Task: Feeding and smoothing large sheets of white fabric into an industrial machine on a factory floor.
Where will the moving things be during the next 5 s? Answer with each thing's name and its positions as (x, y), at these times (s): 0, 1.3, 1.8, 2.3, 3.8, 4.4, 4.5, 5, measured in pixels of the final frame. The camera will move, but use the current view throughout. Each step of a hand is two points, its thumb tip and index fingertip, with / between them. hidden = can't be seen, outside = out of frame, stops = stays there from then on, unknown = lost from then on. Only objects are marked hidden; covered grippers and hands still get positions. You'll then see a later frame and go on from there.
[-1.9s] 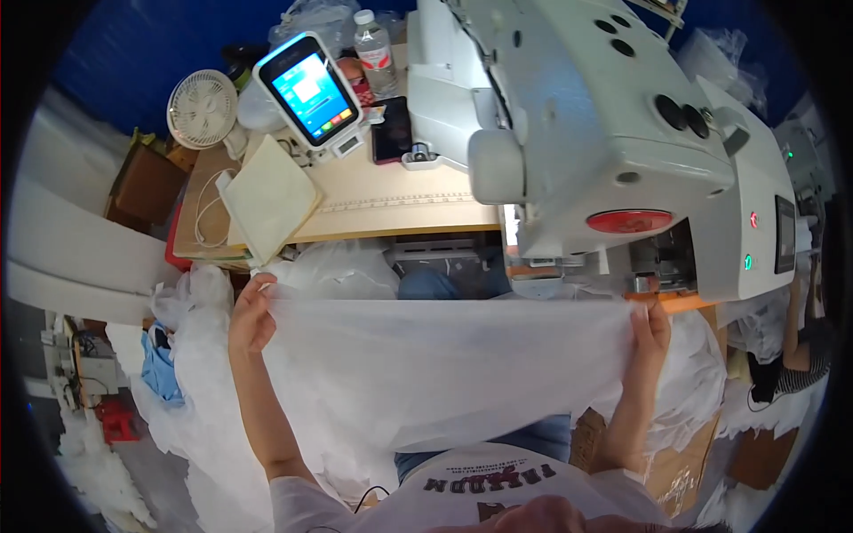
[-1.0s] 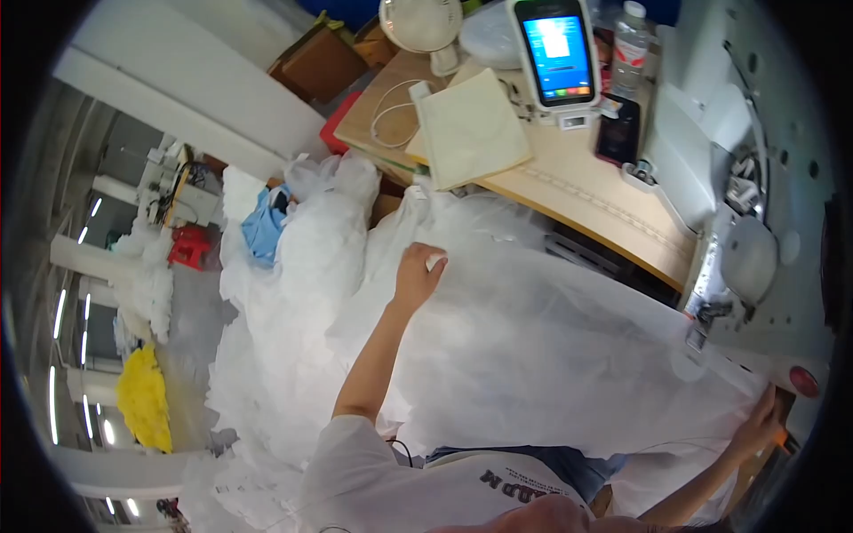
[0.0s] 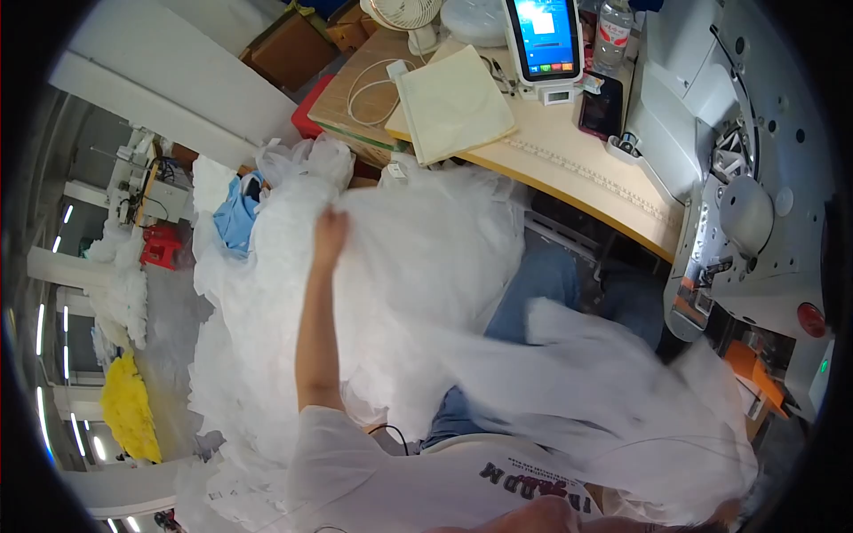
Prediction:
sheer white fabric sheet: hidden (566, 421) (536, 356) (564, 366) (614, 345) (587, 348) (578, 346) (565, 314)
left hand: (360, 208)/(358, 210) (442, 393)/(456, 375) (381, 377)/(383, 344) (584, 275)/(586, 267) (587, 240)/(584, 242) (427, 297)/(419, 295) (413, 322)/(400, 318) (496, 171)/(495, 172)
right hand: (729, 467)/(739, 457) (672, 457)/(668, 438) (659, 450)/(657, 445) (662, 355)/(674, 343) (732, 324)/(731, 320) (726, 342)/(727, 340) (721, 347)/(729, 338) (710, 351)/(724, 348)

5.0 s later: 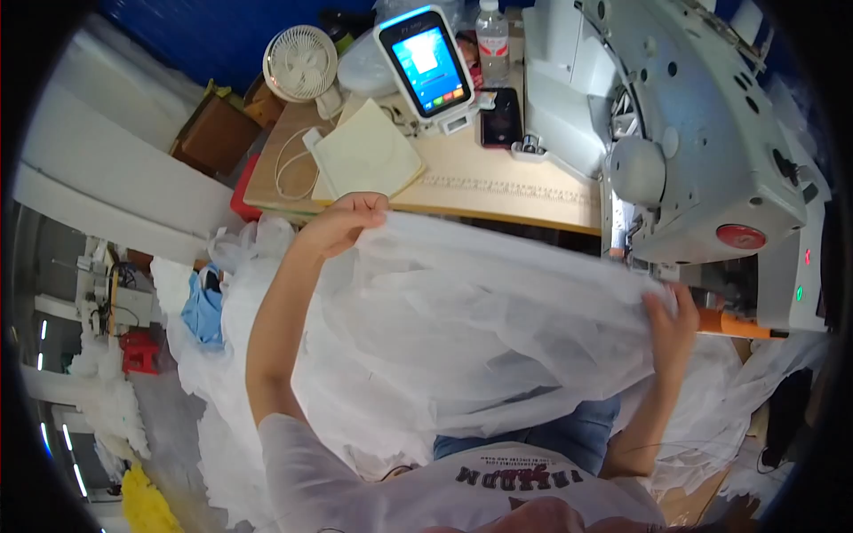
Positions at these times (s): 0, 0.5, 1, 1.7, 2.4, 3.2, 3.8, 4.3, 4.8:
sheer white fabric sheet: (493, 326) (529, 384) (516, 383) (568, 383) (598, 339) (514, 326) (564, 321) (607, 332) (592, 312)
left hand: (388, 224)/(389, 225) (354, 366)/(360, 357) (408, 410)/(402, 387) (390, 341)/(390, 338) (400, 319)/(392, 316) (305, 246)/(306, 245) (371, 233)/(370, 233) (456, 273)/(448, 278) (395, 277)/(389, 274)
right hand: (657, 298)/(671, 289) (717, 345)/(720, 338) (724, 358)/(722, 350) (731, 341)/(734, 335) (728, 283)/(736, 276) (643, 282)/(656, 275) (695, 312)/(699, 318) (726, 283)/(737, 279) (707, 307)/(726, 295)

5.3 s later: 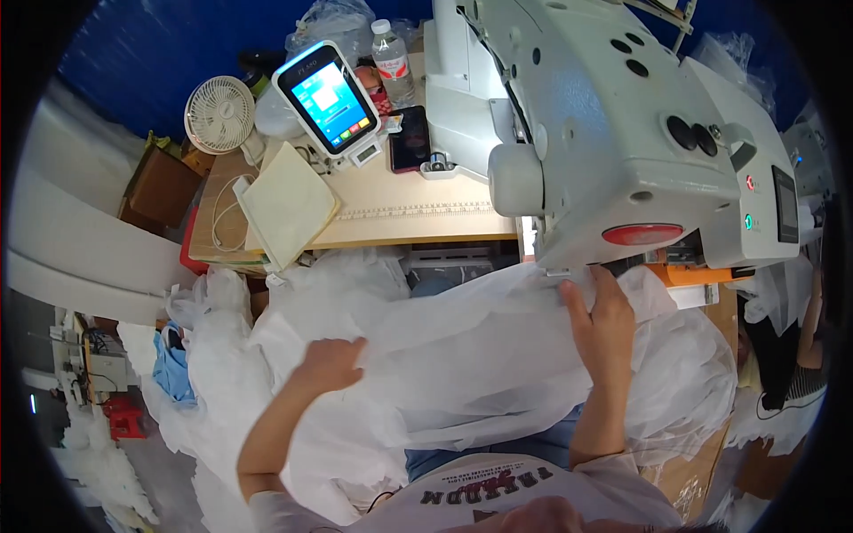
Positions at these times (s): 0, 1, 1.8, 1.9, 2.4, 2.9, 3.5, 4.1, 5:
sheer white fabric sheet: (473, 353) (517, 353) (514, 334) (506, 346) (572, 352) (619, 360) hidden hidden hidden
sheer white fabric sheet: hidden hidden hidden hidden hidden (364, 383) (364, 376) (400, 361) (444, 353)
left hand: (356, 364)/(356, 347) (395, 318)/(390, 318) (466, 362)/(476, 345) (413, 355)/(411, 339) (336, 363)/(311, 356) (322, 378)/(329, 372) (288, 383)/(279, 370) (456, 417)/(431, 411) (292, 327)/(292, 328)
right hand: (573, 284)/(592, 264) (673, 271)/(671, 276) (651, 315)/(657, 299) (615, 350)/(620, 335) (683, 337)/(693, 321) (511, 348)/(503, 322) (509, 357)/(506, 348) (526, 333)/(527, 333) (610, 260)/(607, 262)

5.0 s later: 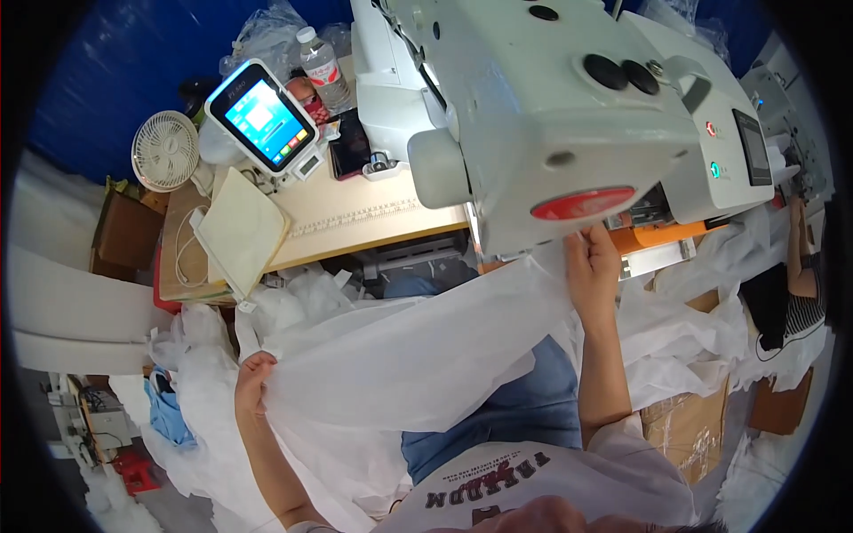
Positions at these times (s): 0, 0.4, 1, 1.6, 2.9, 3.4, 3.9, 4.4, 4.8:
sheer white fabric sheet: (413, 360) (387, 347) (381, 356) (423, 370) (438, 339) (416, 347) (443, 350) (455, 342) (454, 339)
left hand: (265, 357)/(266, 358) (252, 348)/(250, 349) (233, 413)/(232, 403) (245, 361)/(251, 364) (256, 395)/(259, 397) (272, 345)/(271, 337) (268, 333)/(267, 345) (299, 319)/(296, 322) (300, 372)/(295, 367)
right hand: (571, 235)/(568, 238) (562, 248)/(555, 248) (536, 258)/(555, 233) (613, 288)/(622, 273) (529, 430)/(512, 445) (550, 275)/(557, 262) (605, 258)/(610, 263) (636, 213)/(644, 204) (636, 240)/(661, 214)

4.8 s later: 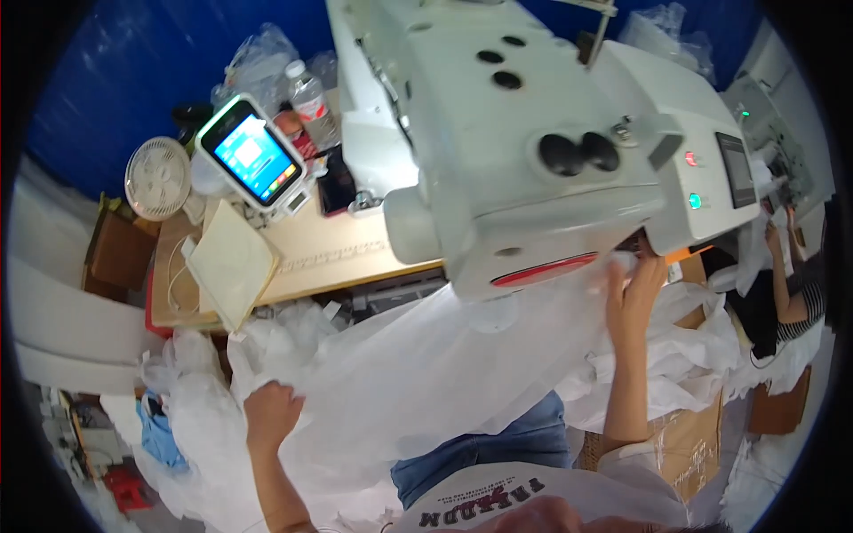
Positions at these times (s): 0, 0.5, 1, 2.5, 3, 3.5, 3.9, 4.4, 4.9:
sheer white fabric sheet: (440, 373) (405, 388) (426, 380) hidden hidden hidden hidden hidden hidden
bundle of white fabric pieces: (207, 420) (207, 420) (207, 420) (218, 441) (231, 482) (285, 442) (285, 485) (259, 477) (259, 477)
sheer white fabric sheet: hidden hidden hidden hidden hidden hidden (340, 468) (425, 457) (439, 463)
left hand: (290, 402)/(286, 396) (251, 421)/(245, 413) (263, 384)/(262, 367) (255, 438)/(223, 441) (224, 503)/(211, 496) (274, 455)/(265, 450) (401, 506)/(390, 488) (382, 429)/(383, 411) (425, 474)/(416, 455)
right hand: (620, 271)/(646, 245) (520, 301)/(533, 279) (583, 326)/(586, 322) unknown

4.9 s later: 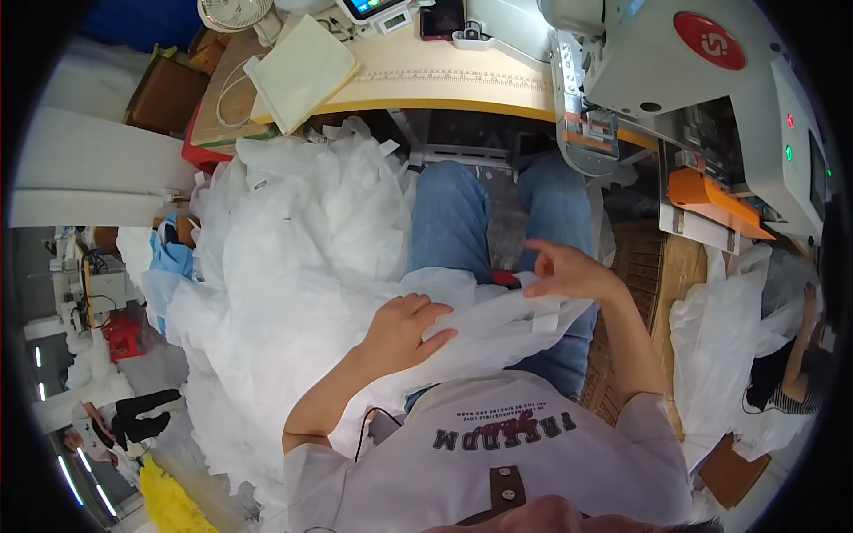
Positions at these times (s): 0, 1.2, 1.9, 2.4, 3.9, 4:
sheer white fabric sheet: (467, 326) (469, 227) (420, 270) (400, 264) (405, 259) (392, 261)
left hand: (448, 334)/(447, 308) (401, 141)/(394, 147) (342, 305)/(328, 302) (313, 261)/(310, 257) (329, 248)/(324, 250) (316, 273)/(315, 275)
right hand: (539, 292)/(535, 251) (622, 155)/(626, 149) (644, 152)/(662, 144) (620, 145)/(642, 142) unknown

